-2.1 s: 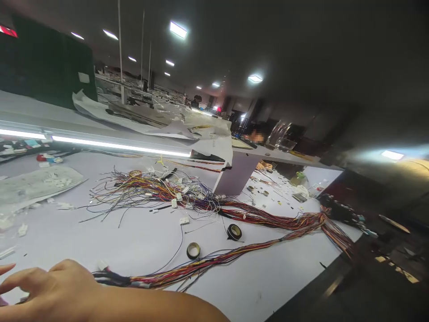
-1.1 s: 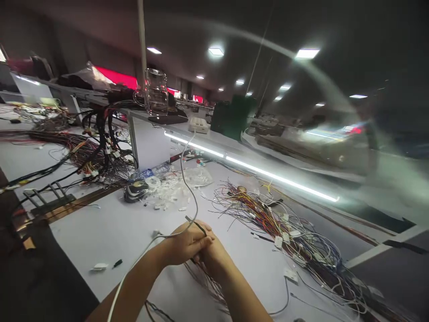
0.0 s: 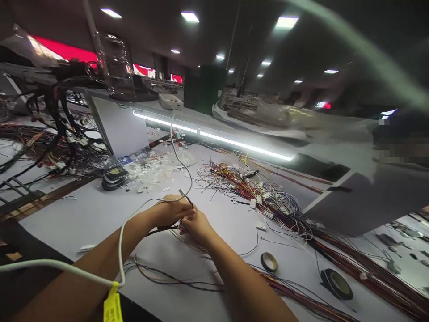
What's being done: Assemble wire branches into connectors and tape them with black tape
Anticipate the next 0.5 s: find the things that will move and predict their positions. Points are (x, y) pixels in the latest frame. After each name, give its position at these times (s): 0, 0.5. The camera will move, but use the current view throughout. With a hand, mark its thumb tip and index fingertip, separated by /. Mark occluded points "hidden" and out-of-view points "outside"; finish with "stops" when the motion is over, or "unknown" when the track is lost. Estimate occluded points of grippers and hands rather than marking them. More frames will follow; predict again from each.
multicolored wire harness with taped branches: (201, 250) (224, 255)
left hand: (194, 214)/(189, 220) (187, 198)/(186, 205)

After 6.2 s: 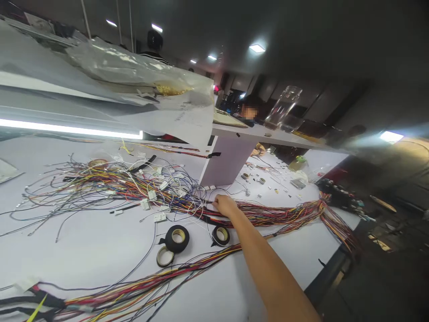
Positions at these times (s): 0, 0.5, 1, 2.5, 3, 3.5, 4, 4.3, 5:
multicolored wire harness with taped branches: (127, 292) (123, 292) outside (66, 299) (78, 300) (108, 295) (133, 278) (119, 299) (107, 308)
right hand: (214, 201)/(215, 201) (174, 269)/(159, 269) outside outside (50, 320)/(25, 316) (105, 321)/(87, 315) (167, 289)/(155, 283) outside outside

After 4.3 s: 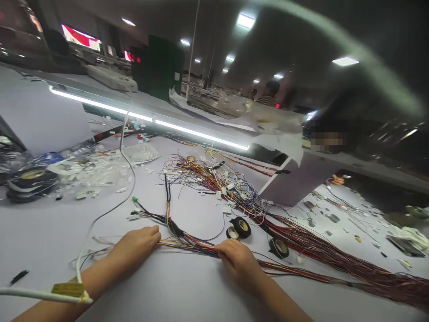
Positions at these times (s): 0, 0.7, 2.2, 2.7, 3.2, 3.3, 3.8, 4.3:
left hand: (157, 242)/(152, 249) (69, 241)/(70, 244) (36, 237)/(40, 237) unknown
right hand: (221, 255)/(211, 252) (137, 273)/(133, 245) (181, 288)/(173, 273) (191, 287)/(183, 277) (229, 266)/(227, 265) (228, 262)/(227, 263) (229, 262)/(228, 267) (211, 256)/(210, 259)

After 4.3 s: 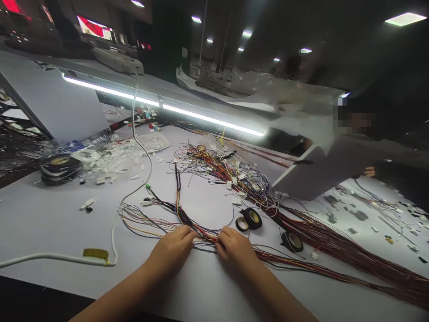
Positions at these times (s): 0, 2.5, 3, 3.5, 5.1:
right hand: (220, 242)/(219, 244) (298, 226)/(288, 220) (292, 213)/(289, 204) (287, 210)/(285, 211) (164, 211)/(162, 201)

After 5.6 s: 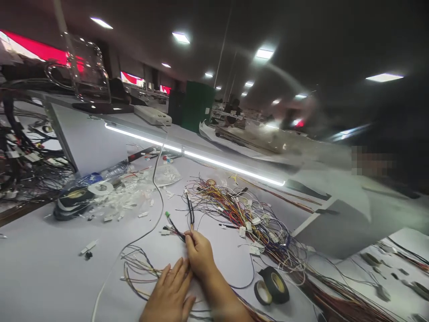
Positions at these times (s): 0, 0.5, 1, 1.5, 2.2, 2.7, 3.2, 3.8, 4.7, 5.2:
multicolored wire harness with taped branches: (191, 241) (188, 246) (219, 283) (220, 288) (218, 284) (222, 290) (227, 296) (227, 296) (220, 300) (214, 301)
left hand: (191, 297)/(194, 273) (194, 304)/(195, 274) (192, 305)/(199, 271) (158, 302)/(162, 268) (121, 265)/(127, 256) (121, 286)/(122, 284) unknown
right hand: (189, 238)/(183, 237) (181, 252)/(176, 243) (176, 256)/(171, 250) (161, 272)/(154, 268) (147, 293)/(140, 292) (174, 318)/(157, 318) (241, 265)/(234, 257) (299, 316)/(288, 304) (236, 295)/(235, 302) (221, 283)/(220, 281)

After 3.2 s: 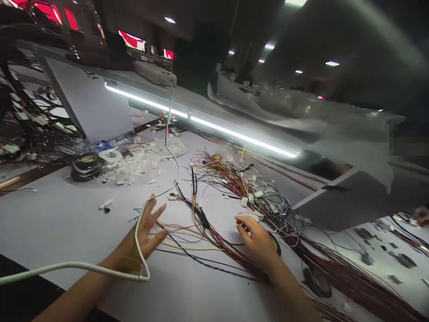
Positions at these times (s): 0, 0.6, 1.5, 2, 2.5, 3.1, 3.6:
multicolored wire harness with taped branches: (225, 245) (225, 245) (219, 250) (214, 250) (218, 255) (218, 256) (210, 250)
right hand: (240, 226)/(234, 219) (287, 265)/(278, 257) (234, 246)/(233, 251) (221, 238)/(221, 237) (223, 230)/(224, 227) (238, 231)/(234, 228) (222, 242)/(216, 232)

